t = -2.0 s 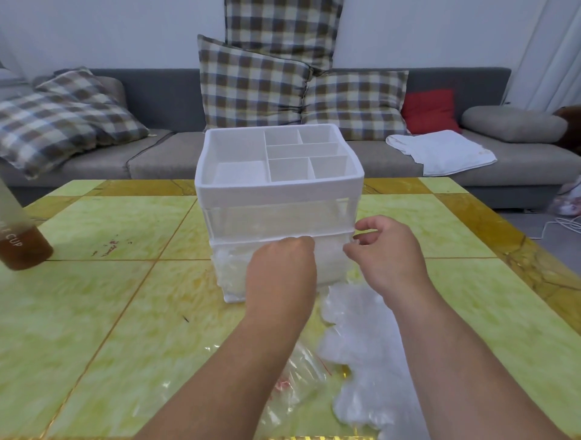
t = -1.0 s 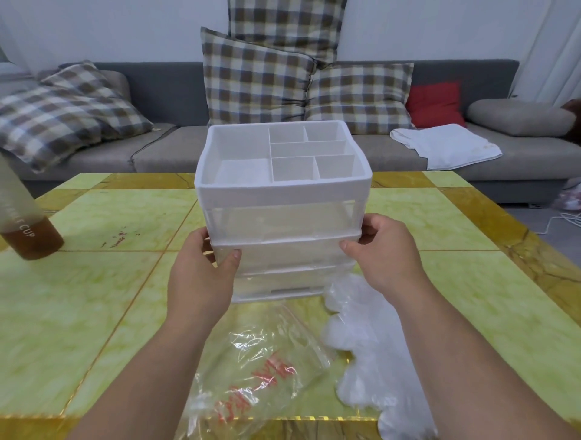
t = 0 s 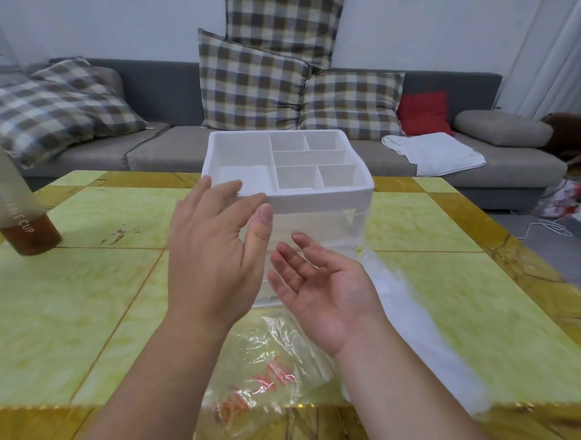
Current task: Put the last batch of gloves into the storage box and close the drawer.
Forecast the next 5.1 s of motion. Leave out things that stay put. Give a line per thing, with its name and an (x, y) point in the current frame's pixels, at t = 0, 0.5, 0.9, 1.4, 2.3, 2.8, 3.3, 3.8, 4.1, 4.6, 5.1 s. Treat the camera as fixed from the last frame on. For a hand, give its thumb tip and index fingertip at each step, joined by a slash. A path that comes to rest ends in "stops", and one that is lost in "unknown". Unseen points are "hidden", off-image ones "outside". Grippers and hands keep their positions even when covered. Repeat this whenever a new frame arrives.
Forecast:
clear plastic drawer: (289, 231) (291, 252) (289, 266) (284, 271) stops
bunch of clear disposable gloves: (409, 322) (409, 322) (409, 322) (393, 328) (473, 361) (484, 366) (463, 392) (448, 380) (448, 383) (449, 387) (432, 385)
pile of translucent disposable gloves: (418, 336) (418, 336) (418, 336) (396, 345) (476, 400) (484, 404) (477, 416) stops
left hand: (259, 201)/(265, 197) (324, 224)/(294, 224) (331, 236)/(289, 228) (321, 228)/(277, 215) (418, 350)/(385, 307) (424, 356)/(414, 346) (397, 311)/(398, 337) (381, 373)/(357, 297) (416, 403)/(420, 399) (413, 401)/(409, 373) (377, 355)/(378, 366)
right hand: (297, 253)/(289, 234) (300, 312)/(281, 283) (334, 351)/(320, 344) (364, 400)/(388, 305) (496, 349)/(475, 340) (501, 306)/(495, 323) (464, 338)/(436, 338) (477, 342)/(465, 328) (471, 348)/(459, 339) (440, 366)/(416, 342) (439, 396)/(408, 327)

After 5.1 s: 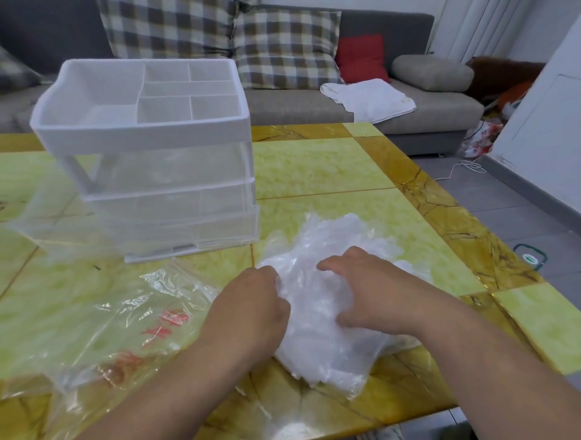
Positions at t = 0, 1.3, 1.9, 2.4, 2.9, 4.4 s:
bunch of clear disposable gloves: (318, 304) (357, 288) (361, 302) (369, 296) (363, 297) (384, 271)
left hand: (277, 288)/(275, 296) (289, 244)/(294, 239) (313, 254)/(305, 231) (336, 238)/(319, 240) (331, 237)/(324, 247) (331, 274)/(318, 251)
right hand: (334, 313)/(312, 260) (350, 220)/(354, 234) (359, 230)/(346, 228) (367, 215)/(371, 220) (370, 205)/(384, 220) (389, 223)/(378, 219)

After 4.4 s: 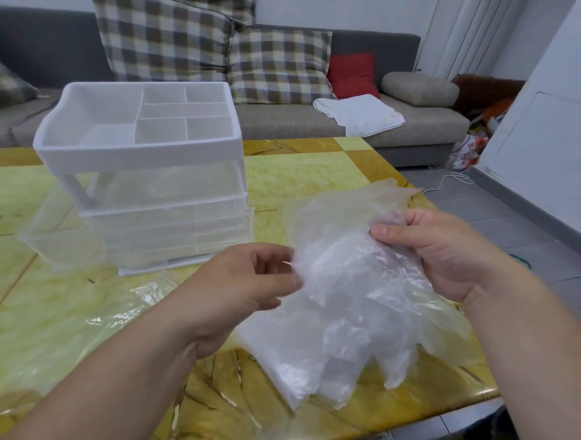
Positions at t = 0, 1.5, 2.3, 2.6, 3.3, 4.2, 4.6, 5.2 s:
bunch of clear disposable gloves: (368, 281) (380, 281) (341, 319) (341, 311) (323, 312) (310, 320) (309, 328) (269, 384)
left hand: (317, 285)/(305, 263) (314, 283)/(317, 286) (285, 261)/(300, 266) (289, 264)/(301, 255) (260, 226)/(272, 254) (277, 233)/(284, 257) (284, 259)/(293, 276) (265, 321)/(259, 338)
right hand: (372, 236)/(362, 232) (381, 217)/(367, 206) (355, 278)/(346, 255) (356, 234)/(352, 247) (379, 315)/(377, 300) (335, 248)/(319, 241) (339, 231)/(333, 231) (333, 315)/(297, 283)

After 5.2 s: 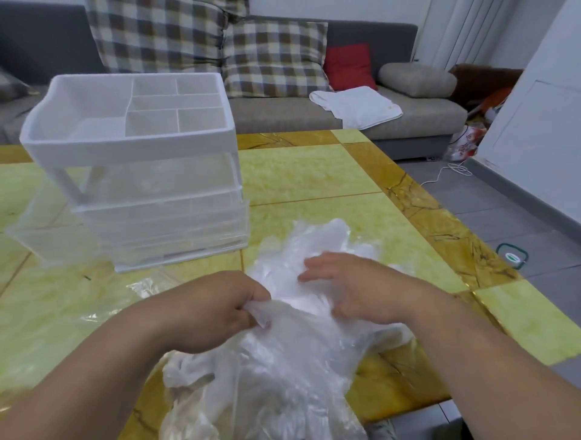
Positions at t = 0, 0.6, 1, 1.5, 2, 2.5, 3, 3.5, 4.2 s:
bunch of clear disposable gloves: (268, 377) (276, 369) (276, 360) (285, 361) (288, 361) (273, 350) (277, 307) (290, 303) (299, 306)
pile of translucent disposable gloves: (331, 286) (352, 305) (341, 301) stops
clear disposable glove: hidden hidden hidden (344, 288) (344, 289) (356, 290) (379, 277) (415, 256) (305, 302)
left hand: (262, 315)/(257, 331) (256, 302)/(257, 316) (262, 299)/(265, 313) (260, 315)/(280, 324) (264, 315)/(275, 325) (266, 296)/(264, 315) (259, 246)/(243, 257) (267, 247)/(271, 251) (288, 246)/(289, 254)
right hand: (331, 307)/(295, 275) (342, 278)/(357, 279) (319, 242)/(315, 210) (324, 250)/(324, 233) (325, 254)/(318, 252) (338, 226)/(342, 233) unknown

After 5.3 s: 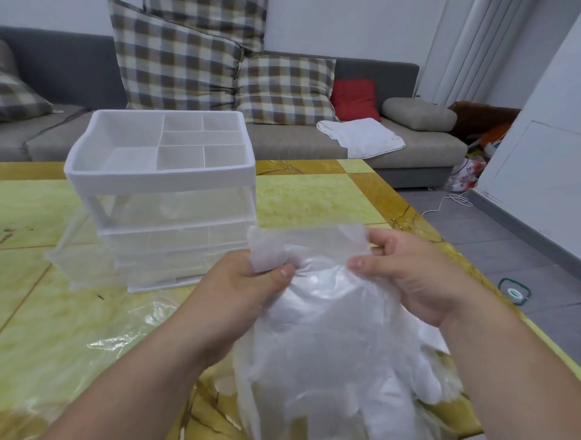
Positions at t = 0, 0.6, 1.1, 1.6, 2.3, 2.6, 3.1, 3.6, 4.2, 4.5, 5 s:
bunch of clear disposable gloves: (318, 331) (280, 327) (246, 359) (247, 357) (282, 340) (319, 334) (312, 333) (316, 331) (305, 329) (271, 305) (290, 305)
whitish disposable glove: hidden hidden (361, 326) (360, 327) (426, 232) (320, 329) (310, 328) (312, 325) hidden hidden hidden
left hand: (290, 269)/(307, 267) (268, 258)/(274, 269) (263, 294)/(268, 308) (265, 297)/(258, 316) (275, 289)/(288, 294) (279, 296)/(291, 297) (292, 283)/(305, 285) (288, 282)/(307, 282) (286, 253)/(299, 271) (267, 230)/(284, 246) (263, 235)/(284, 239)
right hand: (349, 266)/(335, 242) (340, 309)/(332, 295) (358, 257)/(359, 242) (350, 261)/(347, 265) (475, 166)/(456, 150) (341, 258)/(339, 260) (328, 258)/(341, 265) (337, 254)/(354, 263) (325, 256)/(347, 260) (365, 260)/(352, 250) (329, 257)/(315, 239)

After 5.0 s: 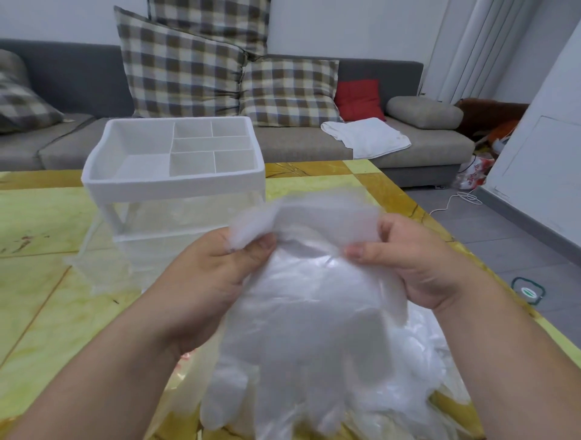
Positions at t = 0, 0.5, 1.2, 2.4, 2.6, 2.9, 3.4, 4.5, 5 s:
bunch of clear disposable gloves: (304, 308) (318, 326) (272, 339) (314, 235) (320, 228) (304, 203) (180, 216) (167, 228) (182, 232)
left hand: (277, 240)/(297, 243) (252, 251)/(271, 246) (235, 283)/(227, 285) (314, 231)/(297, 227) (316, 210)/(303, 208) (269, 156)/(268, 150) (148, 218)/(141, 210) (111, 204)/(104, 190) (167, 223)/(146, 242)
right hand: (342, 260)/(327, 242) (340, 286)/(316, 273) (290, 286)/(272, 281) (315, 324)/(310, 286) (371, 250)/(358, 192) (337, 219)/(305, 179) (231, 156)/(228, 153) (215, 230)/(189, 241) (223, 227)/(185, 238)

